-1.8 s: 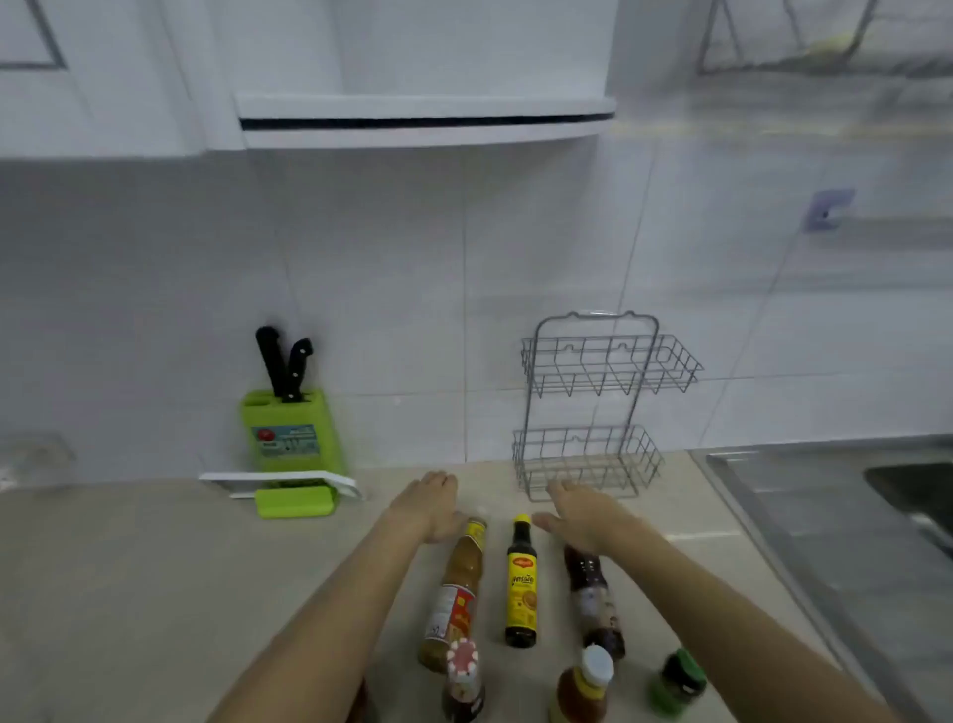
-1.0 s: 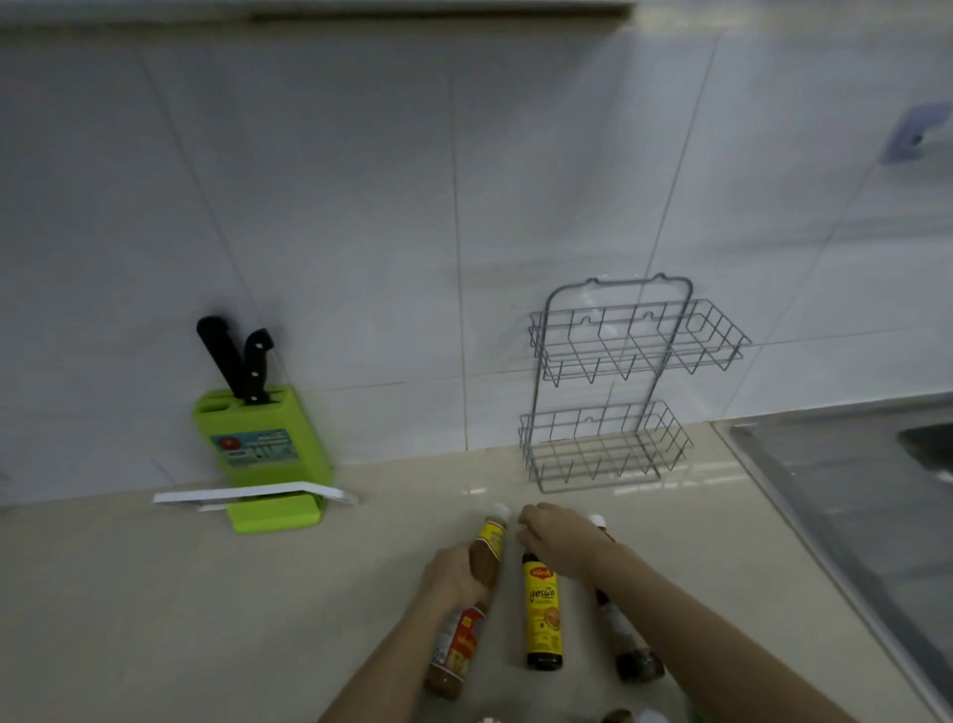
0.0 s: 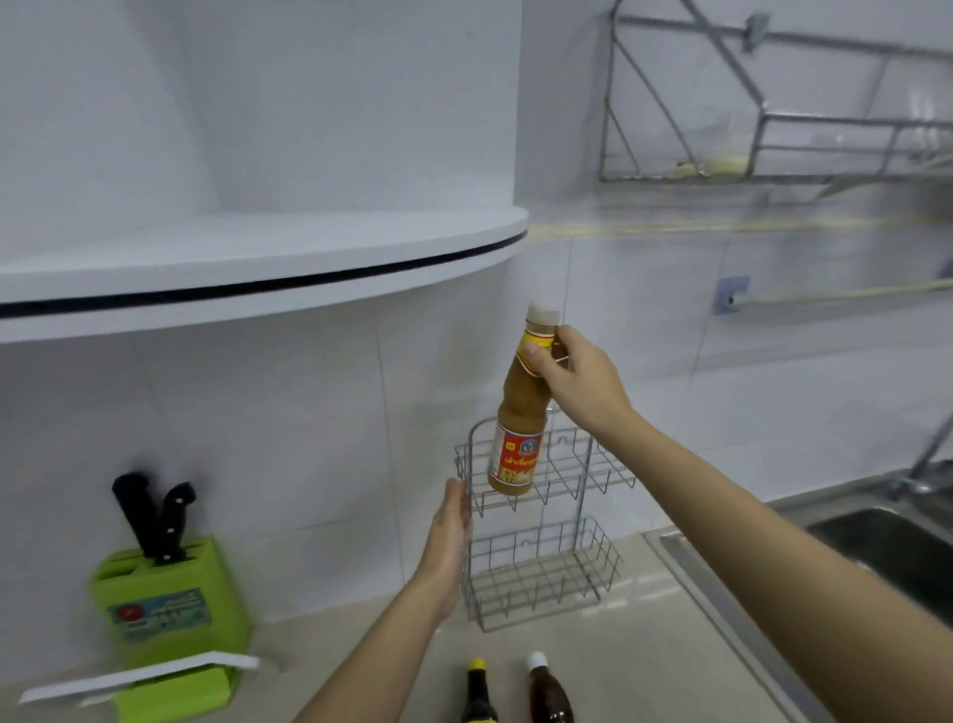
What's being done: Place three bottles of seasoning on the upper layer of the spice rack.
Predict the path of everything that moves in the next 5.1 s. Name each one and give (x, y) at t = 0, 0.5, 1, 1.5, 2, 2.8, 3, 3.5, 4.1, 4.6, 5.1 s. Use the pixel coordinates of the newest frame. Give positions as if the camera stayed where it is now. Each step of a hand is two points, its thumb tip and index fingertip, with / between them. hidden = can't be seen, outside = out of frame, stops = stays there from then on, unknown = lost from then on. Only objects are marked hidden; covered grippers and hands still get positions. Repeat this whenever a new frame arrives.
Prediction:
tall tan sauce bottle with red and yellow labels: (524, 405) (498, 423) (489, 429) stops
dark Maggi bottle with yellow cap and label: (478, 704) (478, 704) (478, 704) (478, 704) (478, 704) outside outside (520, 623) (541, 433) (540, 447) (539, 454)
brown fish sauce bottle with white cap: (548, 701) (548, 701) (548, 701) (548, 701) (548, 701) outside outside (601, 600) (634, 384) (577, 417) (569, 435)
left hand: (457, 478)/(465, 481) (447, 476)/(465, 476) (453, 472)/(469, 470) (449, 483)/(455, 487) (485, 667)/(473, 681) (499, 703)/(488, 700) (496, 670)/(479, 654) (539, 538)/(520, 530) (549, 370)/(533, 361) (548, 397)/(543, 383) (544, 397)/(540, 387)
right hand: (529, 341)/(534, 346) (496, 375)/(503, 385) (484, 380)/(493, 395) (505, 395)/(514, 402) (518, 617)/(534, 620) (524, 676)/(546, 675) (529, 650)/(548, 658) (587, 500)/(601, 491) (633, 305)/(649, 303) (566, 364)/(579, 358) (560, 390)/(564, 382)

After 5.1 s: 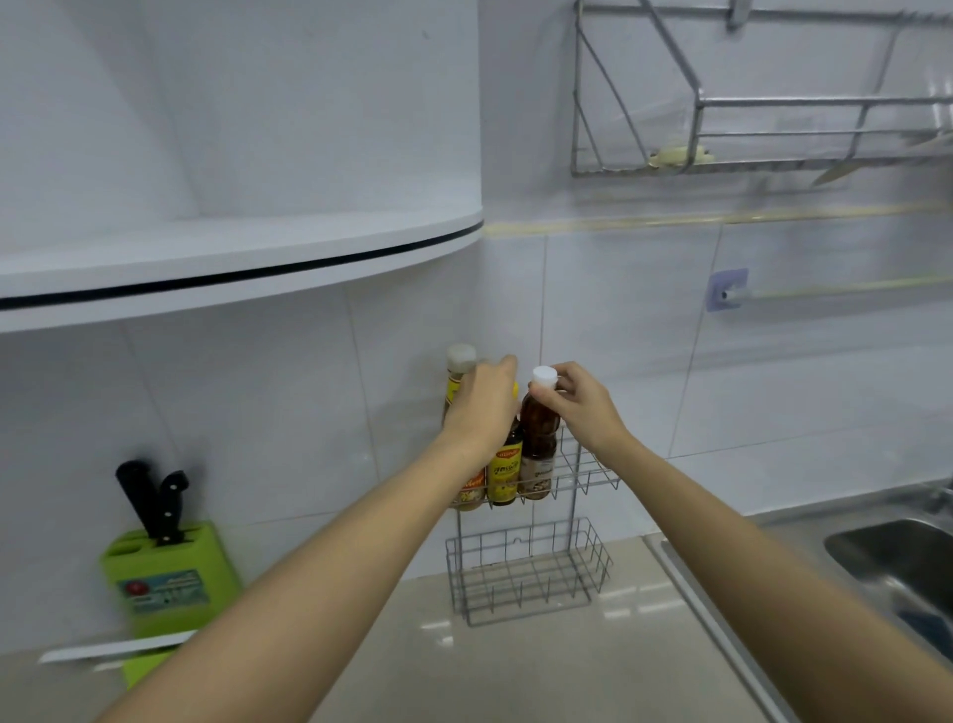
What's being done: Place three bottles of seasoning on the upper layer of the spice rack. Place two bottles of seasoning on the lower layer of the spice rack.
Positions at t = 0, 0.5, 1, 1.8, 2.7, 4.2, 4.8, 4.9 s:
red sauce bottle with gold cap and black label: hidden hidden hidden outside outside outside (348, 693) (384, 672)
left hand: (511, 395)/(507, 385) (508, 392)/(503, 390) (508, 392)/(504, 390) outside outside (357, 674)/(349, 682) (422, 606)/(419, 583) (438, 626)/(433, 576)
right hand: (532, 388)/(539, 380) (536, 399)/(536, 391) (537, 396)/(541, 388) outside/(353, 722) outside (321, 573)/(343, 563) (357, 594)/(395, 573) (390, 581)/(413, 557)

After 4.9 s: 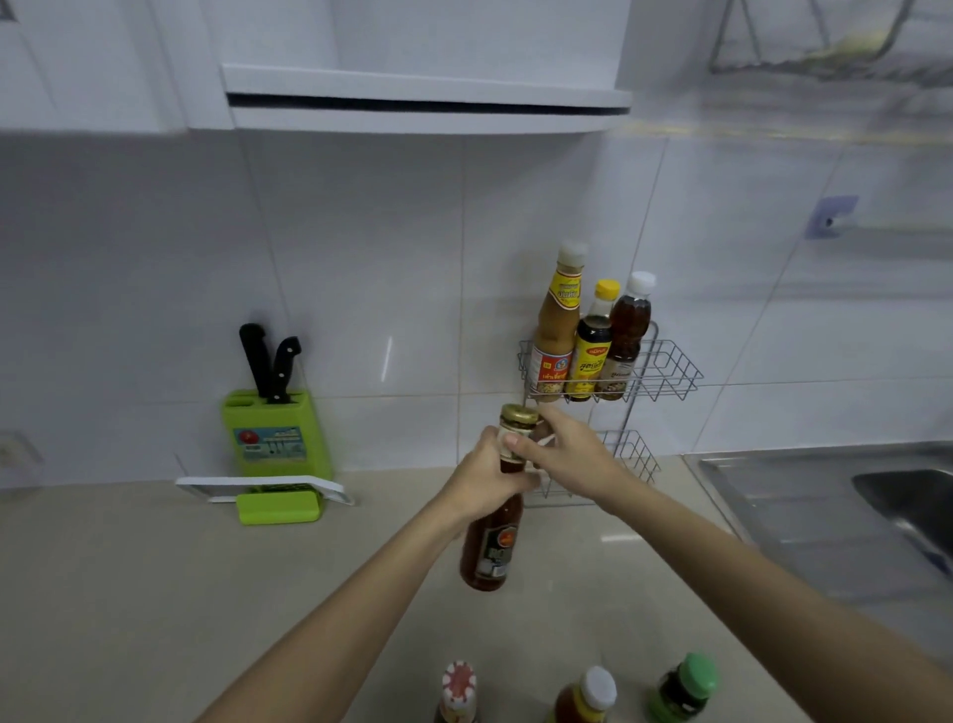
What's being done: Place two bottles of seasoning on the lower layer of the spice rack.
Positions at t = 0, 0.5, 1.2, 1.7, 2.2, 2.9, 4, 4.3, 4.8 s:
red sauce bottle with gold cap and black label: (499, 504) (563, 445) (555, 422) (539, 437) stops
dark oyster sauce bottle with red and white cap: (457, 699) (457, 699) (457, 699) (457, 699) (457, 699) (457, 699) (504, 658) (512, 648) (530, 617)
left hand: (540, 478)/(530, 443) (490, 509)/(487, 491) (528, 507)/(518, 461) (527, 506)/(526, 453) (525, 507)/(526, 459) (467, 574)/(476, 548) (541, 641)/(530, 646) (548, 601)/(552, 632) (568, 575)/(561, 603)
right hand: (504, 437)/(516, 424) (570, 432)/(584, 417) (566, 422)/(576, 403) (536, 423)/(550, 412) (530, 434)/(547, 423) (540, 508)/(538, 498) (525, 522)/(524, 503) (520, 499)/(550, 520) (556, 501)/(566, 492)

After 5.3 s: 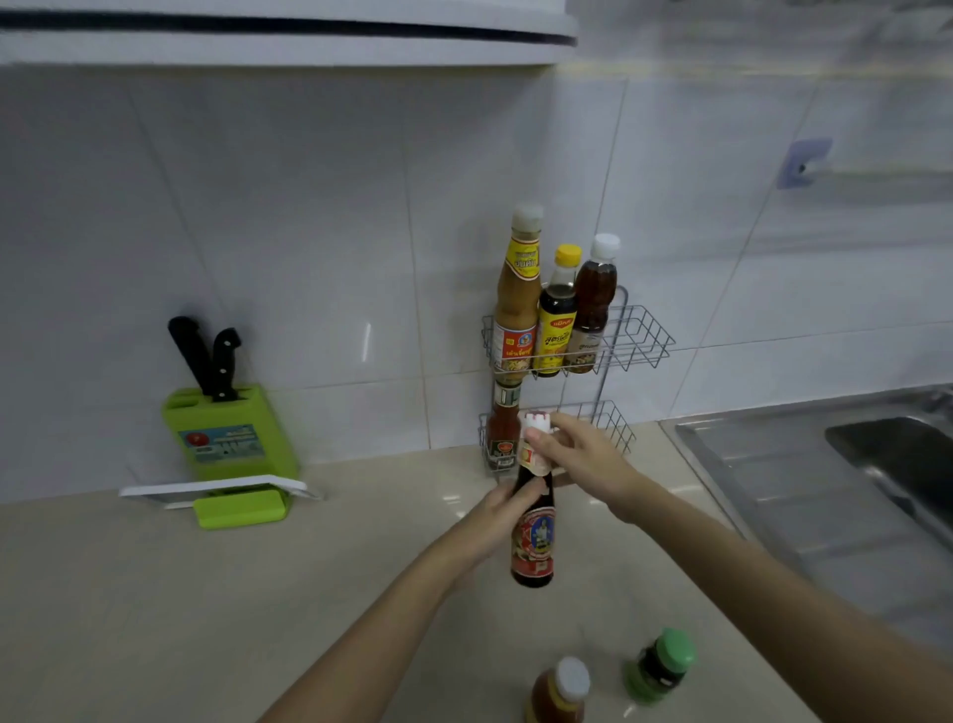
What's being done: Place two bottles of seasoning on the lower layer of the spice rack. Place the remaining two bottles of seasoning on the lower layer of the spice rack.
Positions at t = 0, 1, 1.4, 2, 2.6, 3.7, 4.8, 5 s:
dark oyster sauce bottle with red and white cap: (535, 504) (542, 424) stops
chili sauce bottle with yellow label and white cap: (558, 696) (558, 696) (558, 696) (558, 696) (558, 696) (558, 677) (517, 604) (531, 605)
left hand: (550, 482)/(552, 478) (504, 485)/(499, 442) (504, 484)/(502, 443) (503, 485)/(500, 445) (496, 569)/(501, 519) (572, 648)/(582, 627) (526, 541)/(560, 574) (544, 550)/(555, 566)
right hand: (533, 431)/(530, 434) (550, 402)/(550, 397) (536, 403)/(539, 394) (537, 402)/(545, 405) (546, 449)/(553, 443) (543, 532)/(581, 540) (514, 466)/(555, 499) (534, 479)/(541, 475)

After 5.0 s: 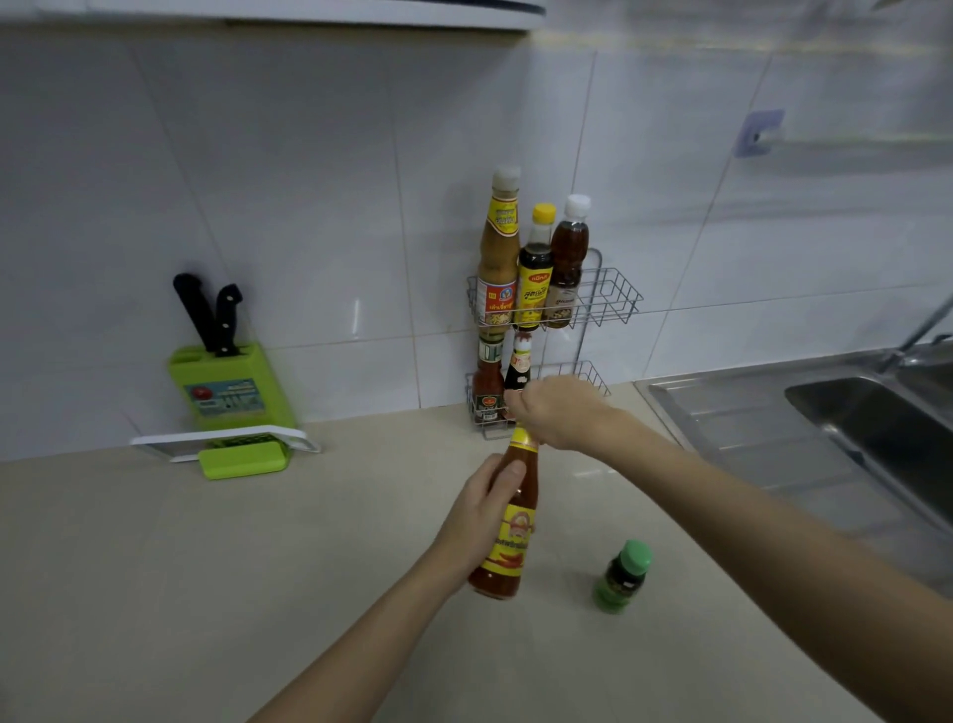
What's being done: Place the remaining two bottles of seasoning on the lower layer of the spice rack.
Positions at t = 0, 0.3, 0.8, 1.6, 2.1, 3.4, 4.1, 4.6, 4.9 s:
chili sauce bottle with yellow label and white cap: (509, 516) (506, 502) (564, 396) (558, 371) (546, 382) stops
small bottle with green cap and green label: (624, 575) (624, 575) (624, 575) (624, 575) (624, 575) (624, 575) (631, 549) (551, 473) (544, 485)
left hand: (520, 465)/(530, 481) (517, 458)/(523, 473) (481, 406)/(477, 422) (479, 392)/(479, 406) (484, 398)/(484, 401) (540, 515)/(539, 499) (652, 548)/(640, 532) (579, 469)/(562, 455) (570, 478)/(554, 462)
right hand: (512, 410)/(519, 408) (502, 414)/(511, 440) (572, 352)/(583, 361) (570, 350)/(575, 349) (545, 365)/(550, 364) (575, 437)/(577, 443) (623, 507)/(649, 501) (540, 431)/(552, 421) (529, 436)/(548, 438)

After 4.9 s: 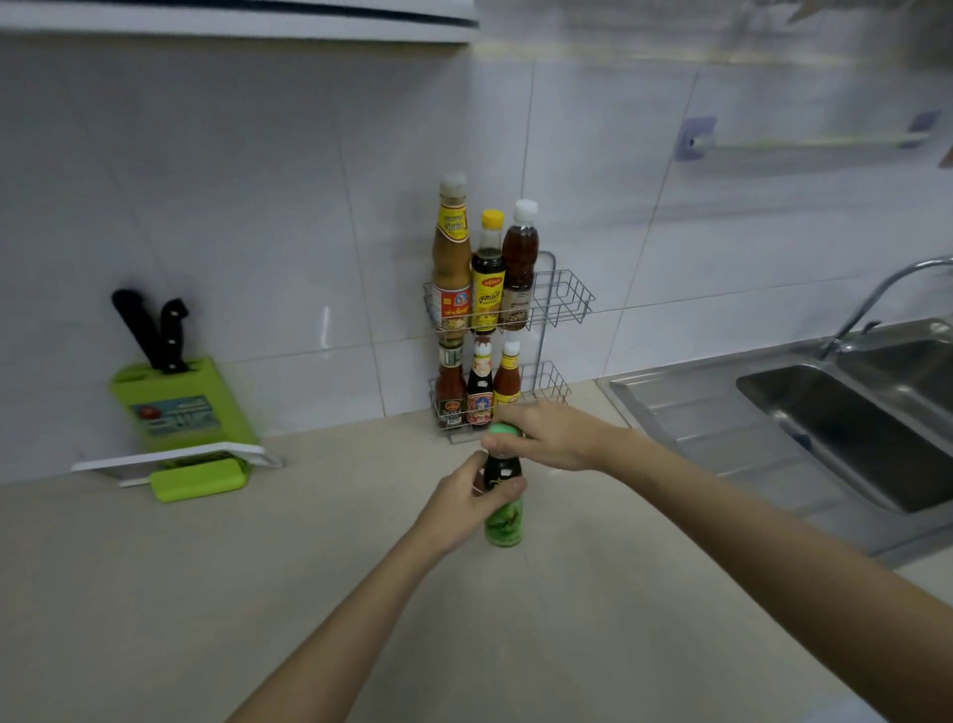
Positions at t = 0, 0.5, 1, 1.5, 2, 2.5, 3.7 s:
small bottle with green cap and green label: (503, 486) (509, 503) (513, 500) (524, 507) (529, 420) (551, 361) (529, 385)
left hand: (526, 478)/(512, 463) (532, 489)/(522, 490) (541, 508)/(530, 494) (550, 511)/(521, 505) (515, 456)/(511, 444) (424, 432)/(425, 425) (419, 444)/(412, 422)
right hand: (484, 439)/(504, 440) (501, 444)/(515, 446) (508, 429)/(532, 443) (524, 452)/(539, 453) (532, 377)/(540, 390) (552, 351)/(563, 344) (531, 395)/(545, 372)

